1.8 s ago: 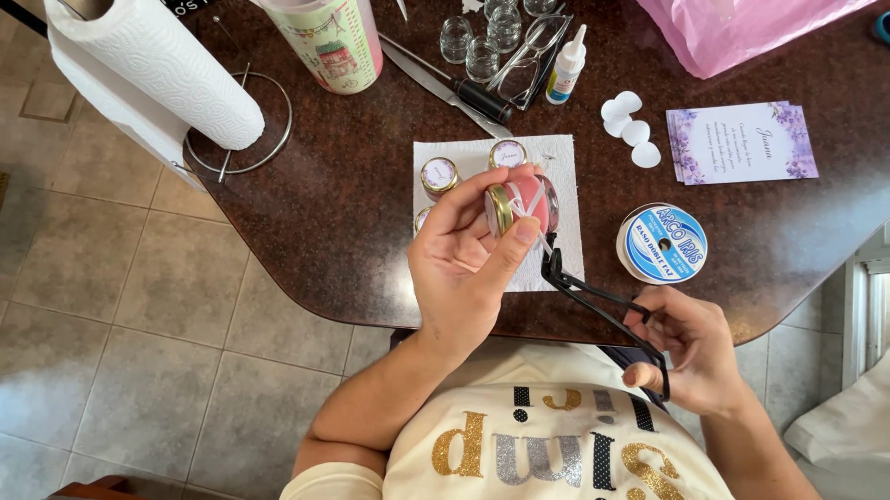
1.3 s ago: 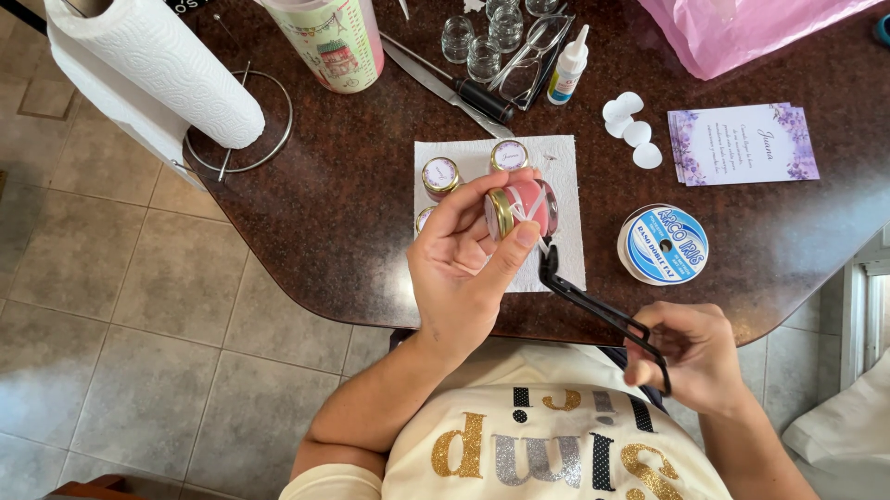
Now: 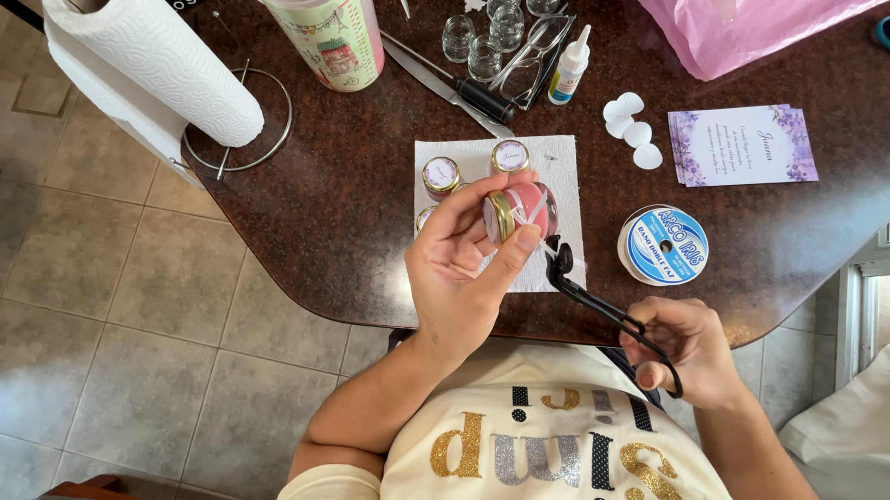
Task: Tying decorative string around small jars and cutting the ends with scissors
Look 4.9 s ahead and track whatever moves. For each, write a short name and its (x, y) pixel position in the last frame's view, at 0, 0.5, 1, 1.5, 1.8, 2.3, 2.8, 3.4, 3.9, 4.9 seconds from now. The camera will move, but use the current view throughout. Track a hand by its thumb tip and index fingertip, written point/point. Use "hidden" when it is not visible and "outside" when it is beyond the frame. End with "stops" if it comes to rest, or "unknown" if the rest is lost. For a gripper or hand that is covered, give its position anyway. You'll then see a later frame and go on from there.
pink jar with gold lid and ribbon bow: (520, 212) (518, 214) (515, 214) (506, 212) (495, 206) (501, 247) (489, 262) (553, 264) (579, 277) (585, 256)
black wick-trimmer scissors: (608, 311) (606, 311) (604, 311) (612, 308) (596, 289) (601, 259) (599, 262) (569, 251) (642, 216) (647, 349)
left hand: (531, 234)/(510, 184) (531, 237)/(509, 186) (531, 236)/(506, 187) (520, 235)/(493, 184) (506, 227)/(482, 179) (521, 261)/(503, 215) (510, 262)/(489, 243) (564, 279)/(544, 242) (616, 338)/(600, 234) (584, 262)/(601, 248)
right hand: (648, 381)/(632, 347) (645, 381)/(634, 348) (637, 379)/(636, 353) (644, 378)/(641, 342) (623, 339)/(648, 331) (625, 299)/(656, 293) (622, 301)/(651, 297) (555, 302)/(569, 237) (602, 292)/(577, 248) (695, 426)/(664, 377)

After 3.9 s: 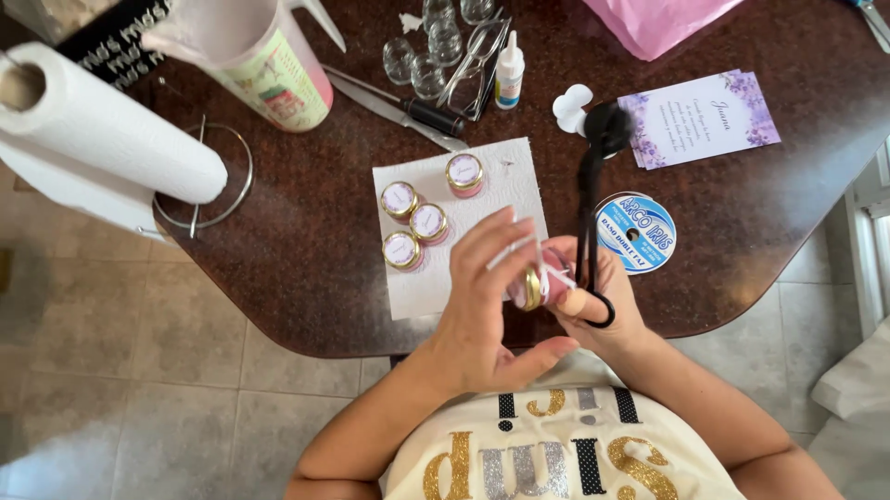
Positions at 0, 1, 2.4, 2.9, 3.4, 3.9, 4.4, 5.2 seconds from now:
pink jar with gold lid and ribbon bow: (540, 285) (531, 271) (514, 254) (507, 253) (504, 254) (501, 255) (498, 255) (473, 281)
black wick-trimmer scissors: (590, 215) (619, 345) (630, 345) (629, 344) (629, 346) (627, 344) (636, 343) (625, 319)
left hand: (568, 347)/(533, 249) (527, 276)/(528, 267) (517, 271)/(538, 270) (517, 279)/(538, 273) (510, 284)/(534, 280) (505, 284)/(532, 280) (509, 288)/(531, 282) (470, 311)/(486, 234)
right hand: (560, 298)/(536, 255) (669, 421)/(644, 369) (692, 412)/(661, 373) (682, 412)/(665, 379) (687, 413)/(671, 382) (676, 405)/(686, 391) (680, 405)/(680, 389) (674, 383)/(657, 363)

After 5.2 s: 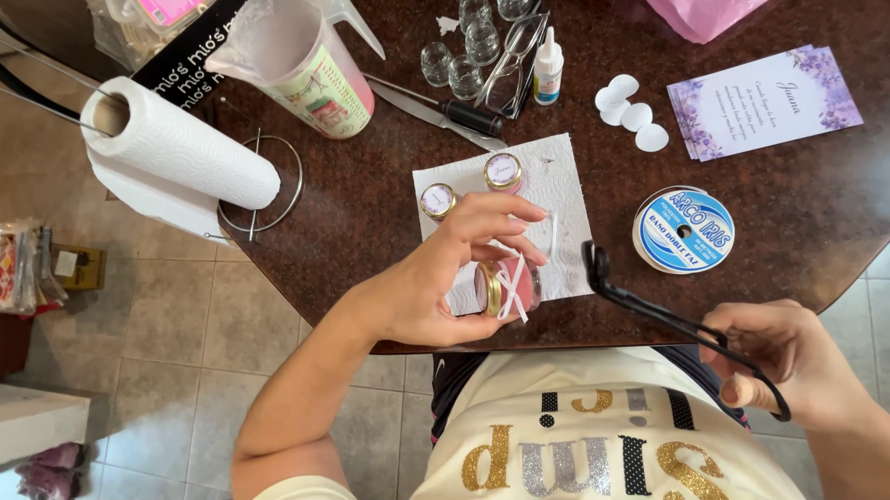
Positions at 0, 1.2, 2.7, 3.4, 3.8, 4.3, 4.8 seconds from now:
pink jar with gold lid and ribbon bow: (506, 287) (514, 303) (437, 247) (369, 193) stops
black wick-trimmer scissors: (674, 324) (652, 336) (682, 291) (673, 289) (686, 296) (691, 295) (658, 292)
left hand: (507, 315)/(520, 239) (522, 320)/(575, 280) (438, 272)/(480, 192) (348, 208)/(407, 151) (456, 291)/(461, 288) (576, 347)/(562, 348) (500, 280)/(519, 252)
right hand: (731, 395)/(712, 371) (717, 387)/(693, 378) (707, 351)/(690, 333) (700, 348)/(692, 323) (706, 351)/(691, 333) (694, 337)/(693, 332) (695, 334)/(724, 306)

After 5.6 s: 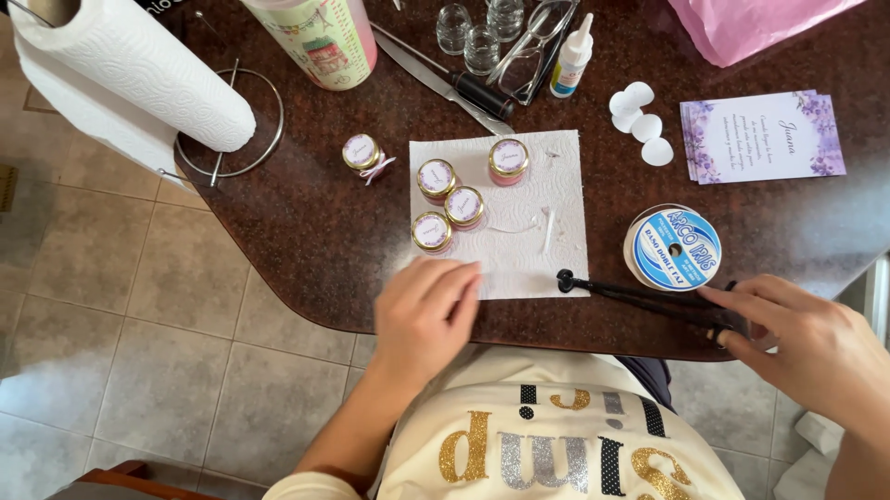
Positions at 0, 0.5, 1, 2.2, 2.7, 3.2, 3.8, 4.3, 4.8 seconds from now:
pink jar with gold lid, no ribbon: (431, 233) (431, 233) (437, 243) (513, 284) (499, 272) stops
left hand: (473, 274)/(476, 270) (446, 260)/(400, 214) (454, 257)/(409, 209) (523, 329)/(503, 264) (505, 303)/(449, 273) (510, 296)/(474, 248) (393, 219)/(353, 188) (365, 186)/(346, 112) (370, 186)/(350, 117)
right hand: (729, 334)/(707, 292) (629, 285)/(609, 259) (546, 285)/(543, 234) (499, 310)/(493, 244) (509, 285)/(487, 255) (502, 313)/(494, 266) (451, 217)/(417, 180) (388, 173)/(355, 146) (378, 179)/(343, 143)

